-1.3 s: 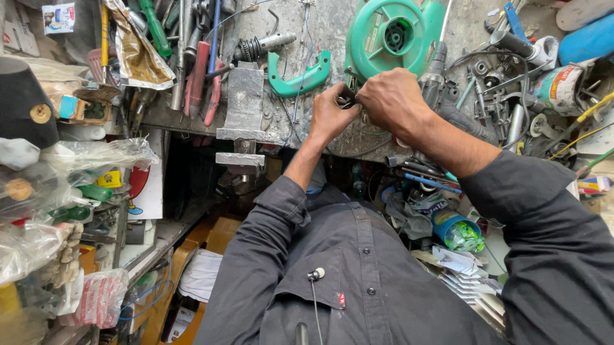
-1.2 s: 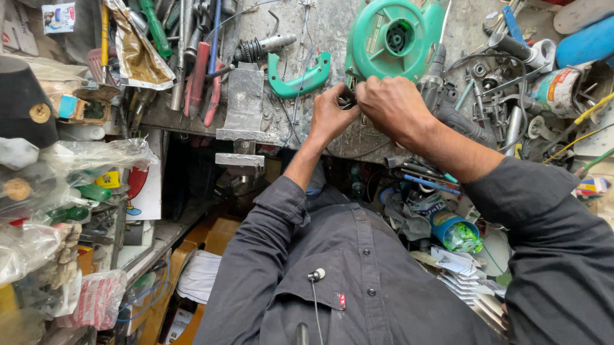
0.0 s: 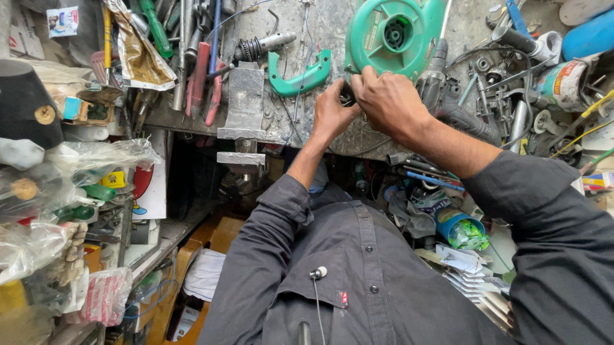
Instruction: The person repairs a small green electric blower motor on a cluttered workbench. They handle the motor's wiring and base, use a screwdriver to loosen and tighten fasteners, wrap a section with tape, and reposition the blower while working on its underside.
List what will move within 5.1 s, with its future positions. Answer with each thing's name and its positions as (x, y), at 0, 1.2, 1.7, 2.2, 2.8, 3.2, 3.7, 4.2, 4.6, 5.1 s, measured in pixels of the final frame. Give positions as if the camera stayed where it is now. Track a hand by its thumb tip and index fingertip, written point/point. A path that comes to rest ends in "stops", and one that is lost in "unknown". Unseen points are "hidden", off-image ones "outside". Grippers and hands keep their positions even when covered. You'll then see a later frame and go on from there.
black plug with cord: (346, 95) (350, 97) (352, 96) (353, 96) (354, 95) (355, 96) (356, 96) (354, 97) (347, 94) (326, 96)
yellow test wire: hidden hidden hidden hidden hidden hidden hidden hidden (368, 90) (421, 123)
left hand: (362, 101)/(351, 91) (365, 98)/(352, 90) (367, 97)/(354, 89) (368, 97)/(356, 90) (367, 95)/(358, 87) (364, 98)/(358, 87) (365, 101)/(361, 88) (364, 100)/(359, 89) (363, 102)/(356, 90) (340, 95)/(340, 80)
right hand: (371, 95)/(373, 90) (372, 99)/(374, 95) (369, 95)/(378, 94) (380, 99)/(386, 99) (378, 95)/(384, 95) (378, 96)/(381, 94) (378, 101)/(387, 95) (379, 98)/(383, 97) (383, 97)/(391, 96) (420, 132)/(426, 127)

